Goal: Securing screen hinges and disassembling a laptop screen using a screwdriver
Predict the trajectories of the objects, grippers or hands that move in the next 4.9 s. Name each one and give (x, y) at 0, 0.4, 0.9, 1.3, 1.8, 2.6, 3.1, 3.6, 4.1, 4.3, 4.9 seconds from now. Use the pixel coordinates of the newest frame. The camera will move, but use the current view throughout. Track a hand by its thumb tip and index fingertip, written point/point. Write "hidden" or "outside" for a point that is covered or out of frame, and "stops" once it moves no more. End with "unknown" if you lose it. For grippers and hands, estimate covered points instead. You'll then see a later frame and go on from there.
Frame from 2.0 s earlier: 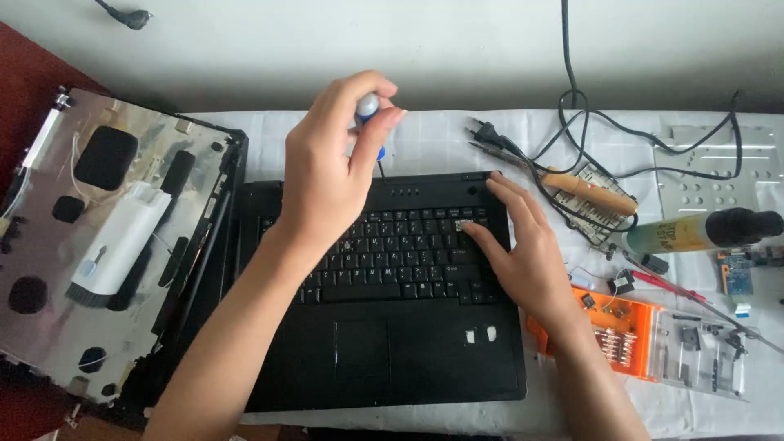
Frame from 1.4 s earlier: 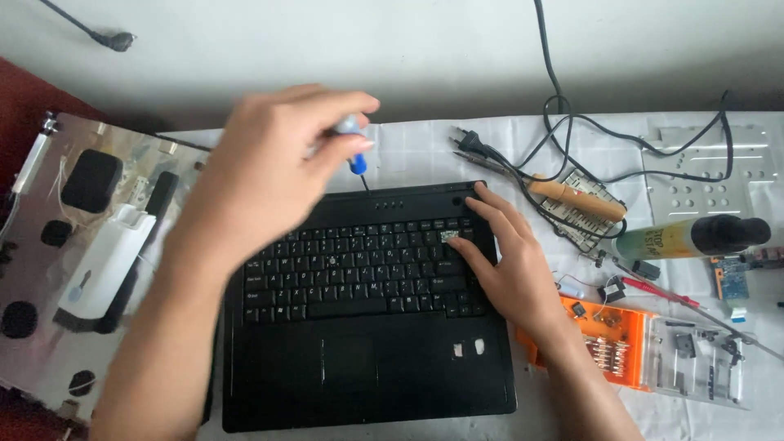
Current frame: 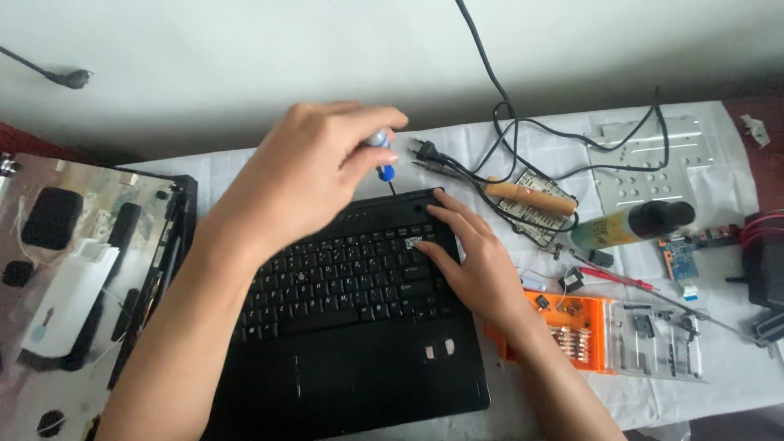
blue and grey screwdriver: (385, 164) (371, 243) (318, 311) (351, 299) (344, 289) stops
left hand: (390, 154)/(405, 120) (372, 250)/(376, 213) (365, 316)/(361, 270) (379, 304)/(391, 267) (373, 293)/(390, 272) (382, 301)/(389, 277) stops
right hand: (420, 244)/(429, 206) (419, 260)/(420, 219) (546, 315)/(542, 302) (542, 318)/(535, 313) (535, 318)/(528, 314) (521, 325)/(521, 330) (529, 323)/(524, 329) (526, 321)/(524, 323) (516, 319)/(522, 325) (520, 314)/(526, 325) (519, 313)/(516, 312)

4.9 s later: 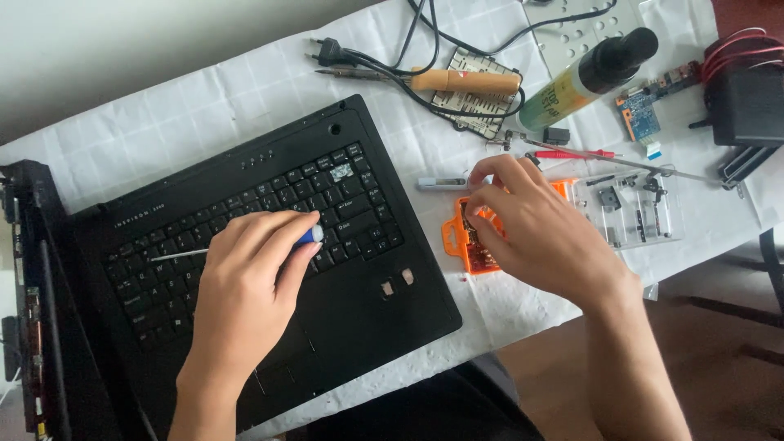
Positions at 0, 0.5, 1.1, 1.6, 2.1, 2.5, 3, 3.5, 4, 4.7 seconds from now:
blue and grey screwdriver: (262, 243) (261, 244) (262, 242) (263, 243) (261, 243) (249, 289) stops
tiny screw: hidden hidden hidden hidden hidden (291, 251) (154, 291) (143, 291) hidden hidden
left hand: (313, 245)/(314, 218) (312, 246)/(314, 218) (313, 245)/(314, 218) (316, 246)/(315, 218) (308, 245)/(305, 217) (282, 286)/(276, 252) (139, 305)/(119, 301) (133, 301)/(110, 309) (127, 297)/(112, 279) (186, 283)/(188, 279)
right hand: (474, 217)/(473, 216) (477, 211)/(477, 217) (476, 214)/(475, 215) (452, 234)/(457, 234) (430, 232)/(431, 236) (299, 247)/(301, 250) (170, 278)/(181, 292) (168, 283)/(169, 288) (147, 233)/(142, 232) (159, 183)/(153, 180)

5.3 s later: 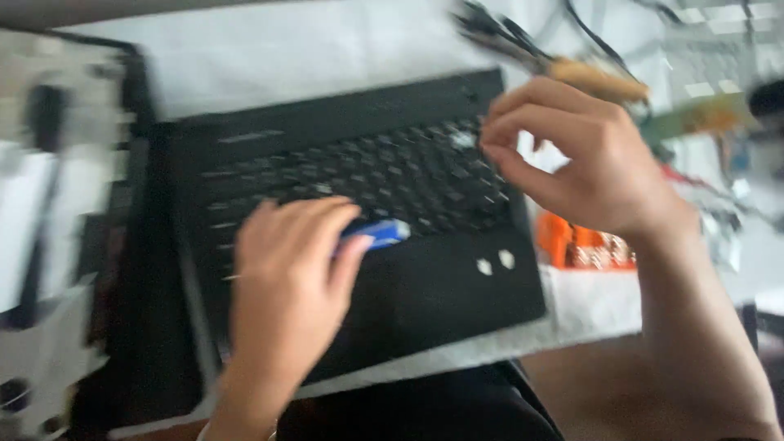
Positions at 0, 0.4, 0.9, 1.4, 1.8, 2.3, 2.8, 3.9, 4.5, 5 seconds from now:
blue and grey screwdriver: (358, 240) (358, 240) (358, 240) (358, 240) (358, 240) (358, 240) (358, 240) (325, 199) outside outside
left hand: (365, 238)/(354, 211) (361, 221)/(359, 207) (362, 216)/(361, 208) (368, 218)/(365, 208) (373, 225)/(370, 211) (367, 239)/(360, 222) (360, 242)/(353, 225) (326, 225)/(295, 187) (162, 1)/outside (206, 17)/outside
right hand: (489, 146)/(488, 147) (611, 232)/(604, 230) (600, 245)/(600, 243) (585, 242)/(591, 247) (582, 240)/(586, 241) (526, 188)/(530, 183) (291, 98)/(292, 99) (297, 100)/(269, 83) (242, 89)/(232, 74) (256, 79)/(249, 72)

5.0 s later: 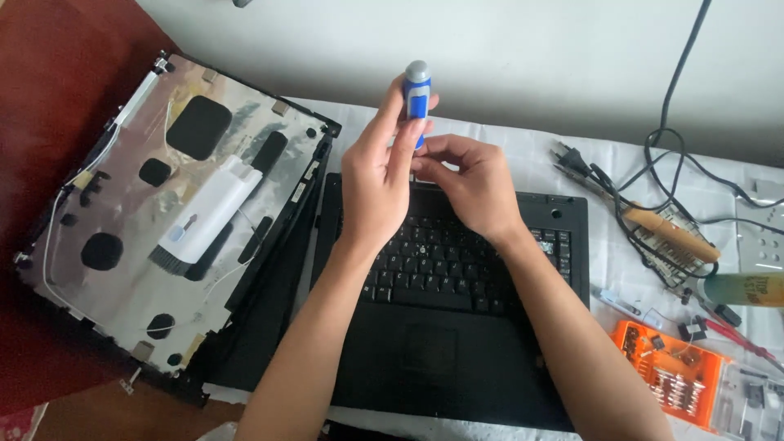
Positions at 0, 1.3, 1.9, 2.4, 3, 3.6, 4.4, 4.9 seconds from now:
blue and grey screwdriver: (416, 115) (417, 136) (423, 132) (430, 119) (446, 120) (422, 121) (433, 131) (423, 130)
left hand: (417, 127)/(408, 76) (453, 127)/(440, 107) (442, 128)/(444, 99) (428, 121)/(441, 82) (441, 121)/(457, 89) (416, 110)/(441, 94) (436, 116)/(468, 120) (445, 124)/(451, 119)
right hand: (414, 162)/(411, 156) (406, 162)/(425, 143) (415, 162)/(421, 147) (420, 158)/(408, 136) (423, 146)/(427, 117) (414, 153)/(403, 126) (424, 158)/(415, 162) (405, 161)/(405, 147)

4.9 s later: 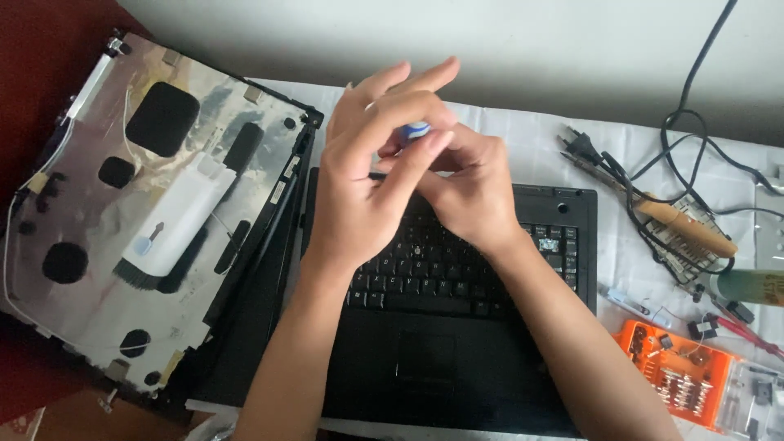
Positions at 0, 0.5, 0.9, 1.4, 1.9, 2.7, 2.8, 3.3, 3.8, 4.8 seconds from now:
blue and grey screwdriver: (415, 134) (414, 131) (479, 246) (476, 299) (482, 301) (480, 297) (480, 297) (412, 291) (344, 280) (345, 275)
tiny screw: hidden hidden hidden hidden hidden hidden hidden (652, 340) (370, 188) hidden
left hand: (442, 129)/(449, 122) (437, 129)/(449, 128) (510, 263)/(479, 214) (501, 310)/(518, 299) (505, 304)/(517, 284) (505, 303)/(517, 282) (506, 305)/(517, 282) (451, 293)/(463, 269) (382, 266)/(381, 239) (385, 262)/(381, 239)
right hand: (396, 163)/(396, 147) (395, 158)/(399, 153) (507, 257)/(521, 186) (737, 352)/(740, 339) (697, 380)/(685, 376) (662, 363)/(661, 362) (665, 361)/(657, 361) (679, 354)/(667, 346) (383, 183)/(381, 179) (377, 185)/(376, 186)

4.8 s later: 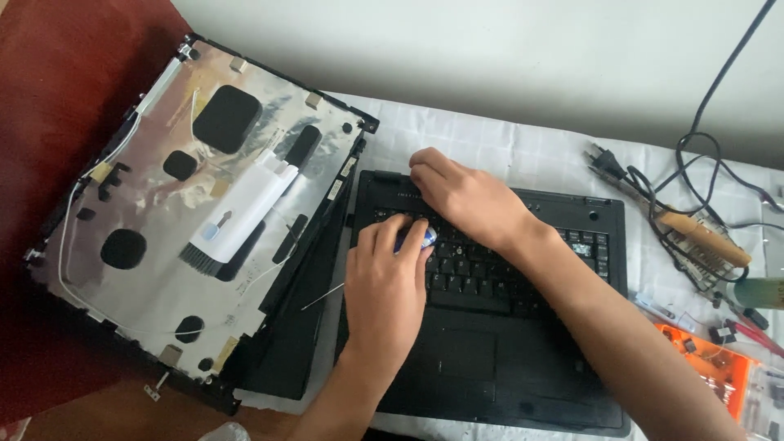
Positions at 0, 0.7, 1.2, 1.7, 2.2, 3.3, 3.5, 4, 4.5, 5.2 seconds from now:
blue and grey screwdriver: (390, 261) (388, 253) (422, 110) (438, 115) (443, 115) (436, 117) (439, 119) (436, 119) (458, 131) (446, 152)
left hand: (428, 249)/(425, 227) (428, 240)/(423, 213) (424, 90)/(407, 34) (437, 106)/(440, 55) (440, 106)/(443, 55) (438, 107)/(442, 60) (439, 110)/(446, 61) (438, 111)/(446, 71) (489, 124)/(493, 115) (481, 134)/(484, 93)
right hand: (425, 176)/(423, 177) (427, 185)/(415, 180) (440, 161)/(416, 142) (423, 160)/(415, 146) (426, 157)/(420, 145) (424, 159)/(420, 149) (425, 160)/(422, 148) (424, 161)/(419, 150) (433, 164)/(416, 137) (416, 166)/(422, 157)

